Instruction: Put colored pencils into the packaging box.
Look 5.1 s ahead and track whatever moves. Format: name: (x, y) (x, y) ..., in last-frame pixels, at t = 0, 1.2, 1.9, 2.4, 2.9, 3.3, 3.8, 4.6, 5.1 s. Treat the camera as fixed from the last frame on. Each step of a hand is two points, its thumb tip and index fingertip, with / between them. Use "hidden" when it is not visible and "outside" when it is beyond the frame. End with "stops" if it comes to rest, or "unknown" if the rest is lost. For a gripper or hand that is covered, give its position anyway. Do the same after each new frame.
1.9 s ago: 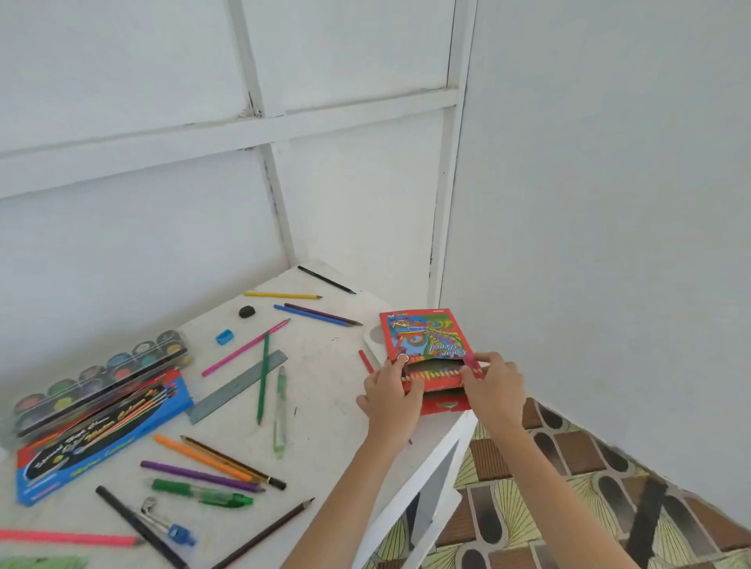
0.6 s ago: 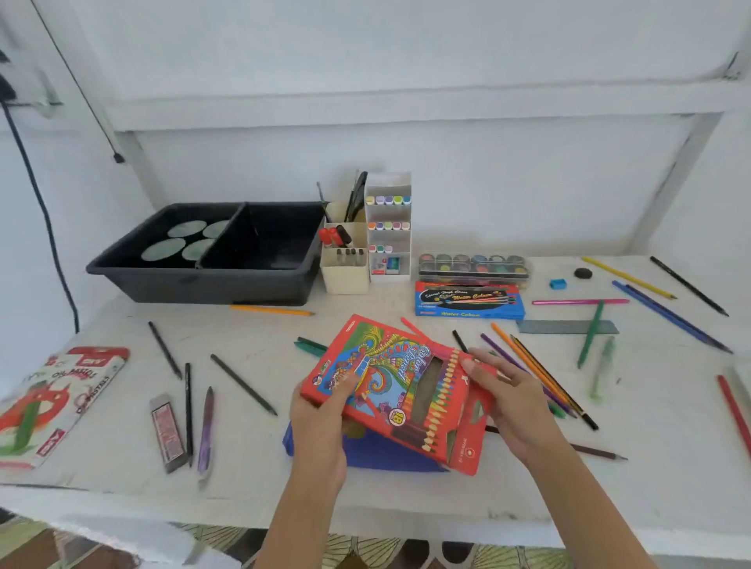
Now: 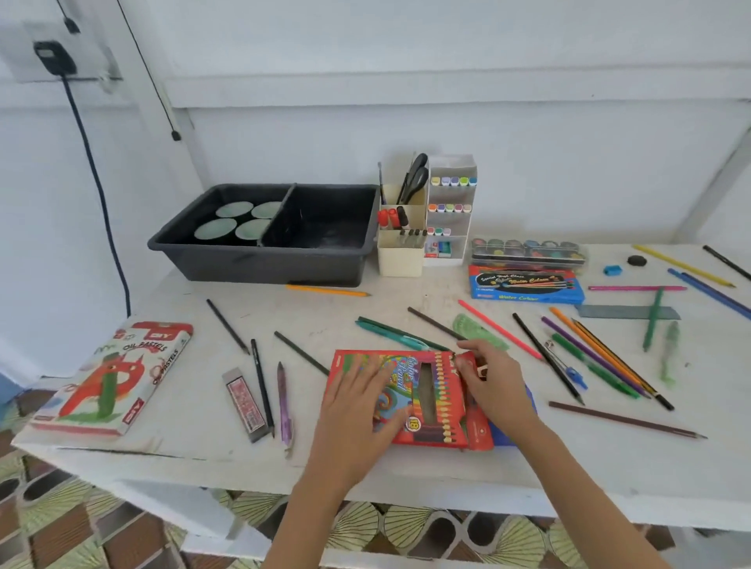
red colored pencil box: (411, 399) (440, 419) stops
blue pencil pouch: (510, 425) (650, 360) (730, 391) outside stops
brown colored pencil: (627, 420) (627, 420) (627, 420) (627, 420) (625, 435) (594, 406) (531, 380) (483, 370) (482, 372)
black colored pencil: (548, 358) (548, 358) (548, 358) (548, 358) (540, 355) (523, 329) (399, 374) stops
left hand: (414, 406)/(392, 353) (466, 458)/(433, 411) (530, 423)/(507, 373) (555, 380)/(567, 363) (536, 400)/(567, 395) (562, 347)/(595, 332) (444, 372)/(447, 366) (454, 363)/(454, 357) (452, 372)/(452, 374)
right hand: (459, 359)/(457, 344) (748, 366)/(722, 367) outside (658, 413)/(652, 404) (681, 435)/(666, 428) (647, 414)/(634, 409) (564, 383)/(551, 381) (488, 372)/(483, 363) (493, 370)/(484, 363)

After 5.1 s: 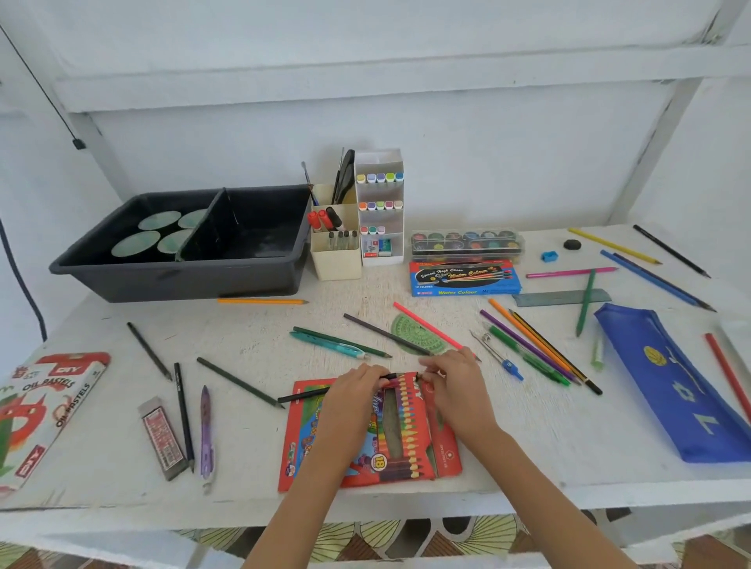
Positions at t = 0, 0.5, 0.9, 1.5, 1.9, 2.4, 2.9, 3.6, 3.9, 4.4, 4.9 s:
black colored pencil: (337, 388) (445, 365) (483, 384) (437, 388) (421, 384) hidden hidden hidden hidden hidden hidden
coral pink colored pencil: (434, 331) (434, 331) (434, 331) (434, 331) (434, 331) (434, 331) (435, 329) (496, 374) (466, 381) (427, 392) hidden
dark gray colored pencil: (387, 336) (387, 336) (387, 336) (387, 336) (387, 336) (387, 336) (390, 335) (351, 369) (342, 394) (345, 398) (359, 391)
left hand: (385, 379)/(386, 380) (417, 366)/(411, 340) (390, 409)/(369, 358) (385, 408)/(371, 361) (389, 417)/(371, 362) (395, 402)/(371, 361) (390, 359)/(412, 334) (376, 365)/(377, 364) (360, 398)/(367, 360) (364, 394)/(367, 362) (384, 407)/(384, 358)
right hand: (430, 372)/(420, 364) (473, 355)/(469, 350) (538, 360)/(532, 353) (450, 388)/(447, 388) (434, 390)/(427, 382) (421, 415)/(413, 373) (472, 358)/(477, 360) (550, 333)/(541, 332) (505, 367)/(501, 361) (425, 397)/(425, 401) (426, 378)/(425, 369)

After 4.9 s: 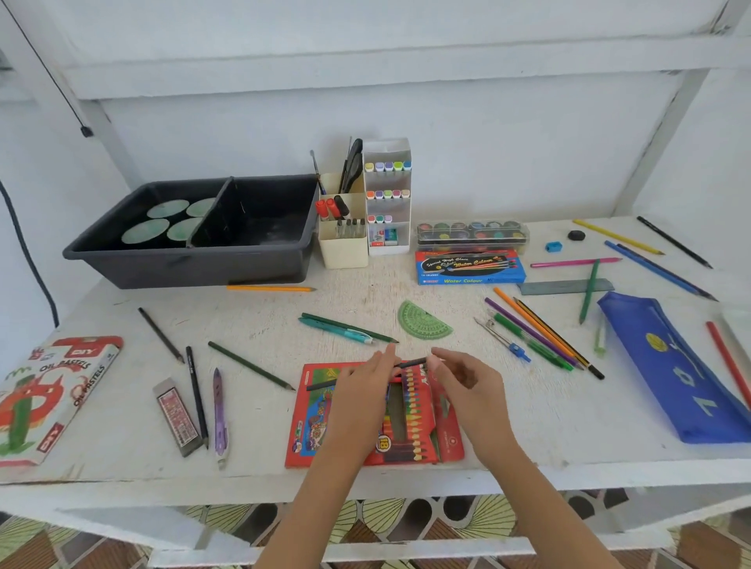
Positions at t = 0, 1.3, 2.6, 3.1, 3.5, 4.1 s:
green colored pencil: (350, 327) (350, 327) (351, 326) (386, 307) (483, 350) (450, 392)
dark green colored pencil: (251, 365) (251, 365) (260, 354) (315, 344) (338, 372) (340, 371)
left hand: (392, 389)/(392, 342) (396, 404)/(376, 347) (277, 394)/(287, 368) (341, 357)/(349, 329) (364, 401)/(379, 371) (376, 367)/(376, 367)
right hand: (433, 361)/(432, 352) (432, 382)/(438, 381) (388, 332)/(383, 318) (423, 301)/(421, 297) (531, 318)/(540, 305) (458, 389)/(472, 392)

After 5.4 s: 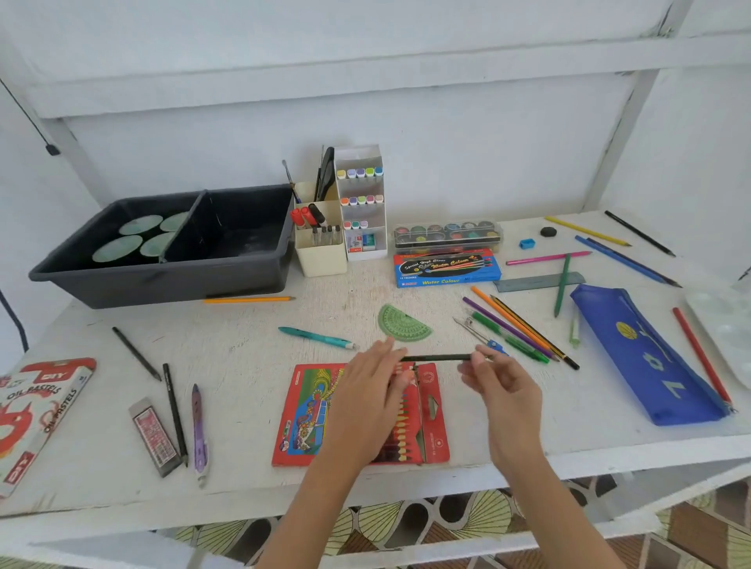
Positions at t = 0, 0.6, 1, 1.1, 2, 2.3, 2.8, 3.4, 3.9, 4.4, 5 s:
dark green colored pencil: (440, 358) (475, 382) (437, 399) (427, 394) hidden hidden hidden hidden hidden hidden hidden
black colored pencil: (176, 414) (176, 414) (176, 414) (176, 414) (176, 414) (176, 414) (142, 387) (201, 333) (296, 292) (466, 371) (399, 421)
dark brown colored pencil: (136, 353) (136, 353) (136, 353) (136, 353) (136, 353) (136, 353) (136, 353) (146, 349) (241, 303) (334, 378) (334, 390)
left hand: (411, 369)/(406, 342) (379, 409)/(358, 354) (381, 410)/(360, 355) (380, 411)/(361, 356) (299, 388)/(308, 367) (188, 406)/(196, 384) (73, 395)/(93, 373) (146, 349)/(160, 340) (249, 300)/(261, 288) (350, 379)/(354, 367) (349, 380)/(351, 374)
right hand: (475, 358)/(474, 352) (523, 368)/(520, 364) (430, 392)/(433, 395) (420, 389)/(418, 390) (342, 385)/(331, 373) (222, 397)/(209, 395) (165, 382)/(174, 390) (230, 339)/(220, 335) (342, 275)/(351, 264) (499, 334)/(521, 314) (436, 397)/(417, 407)

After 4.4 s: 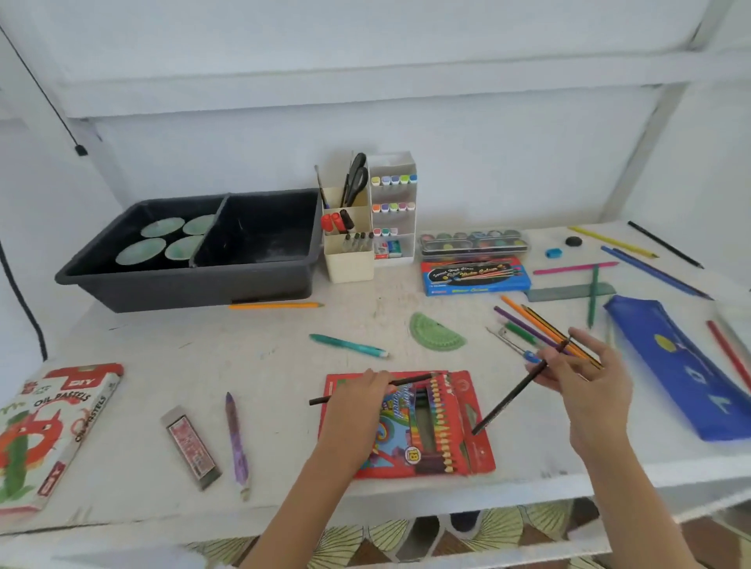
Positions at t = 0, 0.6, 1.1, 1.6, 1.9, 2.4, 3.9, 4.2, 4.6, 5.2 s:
black colored pencil: (521, 385) (453, 436) (450, 432) (461, 410) hidden hidden hidden hidden hidden hidden
dark brown colored pencil: (373, 388) (373, 400) (374, 402) (374, 402) (388, 392) (523, 398) hidden hidden hidden hidden
yellow-orange colored pencil: (277, 305) (277, 305) (277, 305) (277, 305) (277, 305) (277, 305) (277, 305) (277, 305) (277, 308) (383, 297)
left hand: (389, 389)/(392, 377) (390, 391)/(389, 384) (387, 398)/(385, 364) (385, 395)/(386, 361) (403, 383)/(405, 378) (420, 402)/(394, 363) (304, 363)/(296, 341) (301, 356)/(286, 333) stops
right hand: (548, 347)/(569, 327) (478, 409)/(465, 421) (464, 441)/(464, 431) (459, 407)/(461, 397) (480, 382)/(484, 375) (567, 374)/(587, 362) (409, 380)/(394, 370) (333, 311)/(325, 307) (311, 302)/(310, 303) (417, 247)/(420, 244)

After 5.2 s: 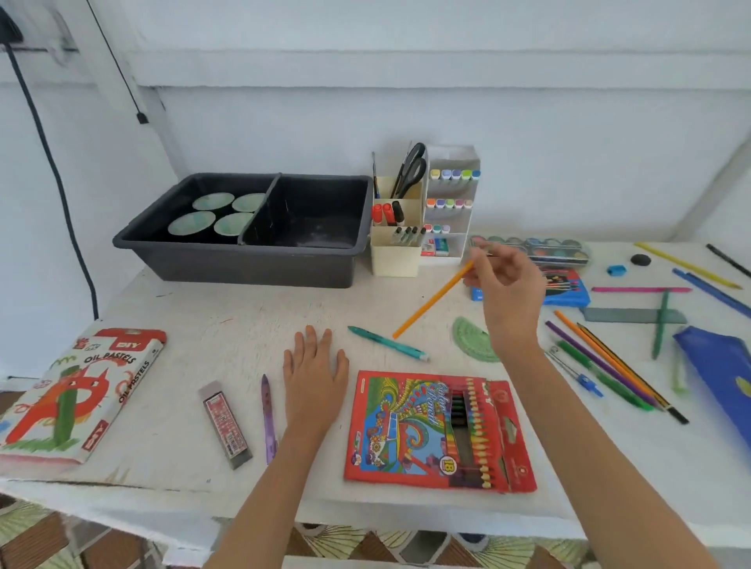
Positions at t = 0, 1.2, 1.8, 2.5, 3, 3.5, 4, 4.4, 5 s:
red colored pencil box: (437, 431) (427, 426) (429, 426) (412, 423) (412, 423) (412, 423) (412, 423) (412, 423) (426, 424)
yellow-orange colored pencil: (434, 298) (477, 432) (463, 430) stops
orange colored pencil: (607, 358) (607, 358) (607, 358) (607, 358) (607, 358) (616, 354) (712, 372) (632, 418) (556, 427)
purple colored pencil: (602, 365) (602, 365) (602, 365) (602, 365) (602, 365) (598, 372) (648, 385) (569, 371) (402, 412)
left hand: (339, 349)/(324, 323) (469, 443)/(442, 373) (470, 442)/(441, 374) (554, 381)/(559, 367) (619, 362)/(623, 362) (606, 371)/(619, 373) (643, 385)/(665, 389) (613, 375)/(591, 351) (455, 416)/(423, 394)
right hand: (478, 250)/(481, 246) (498, 426)/(513, 431) (514, 431)/(492, 417) (641, 425)/(627, 403) (670, 386)/(661, 383) (660, 382)/(662, 383) outside (749, 413)/(748, 407) (637, 417)/(640, 411)

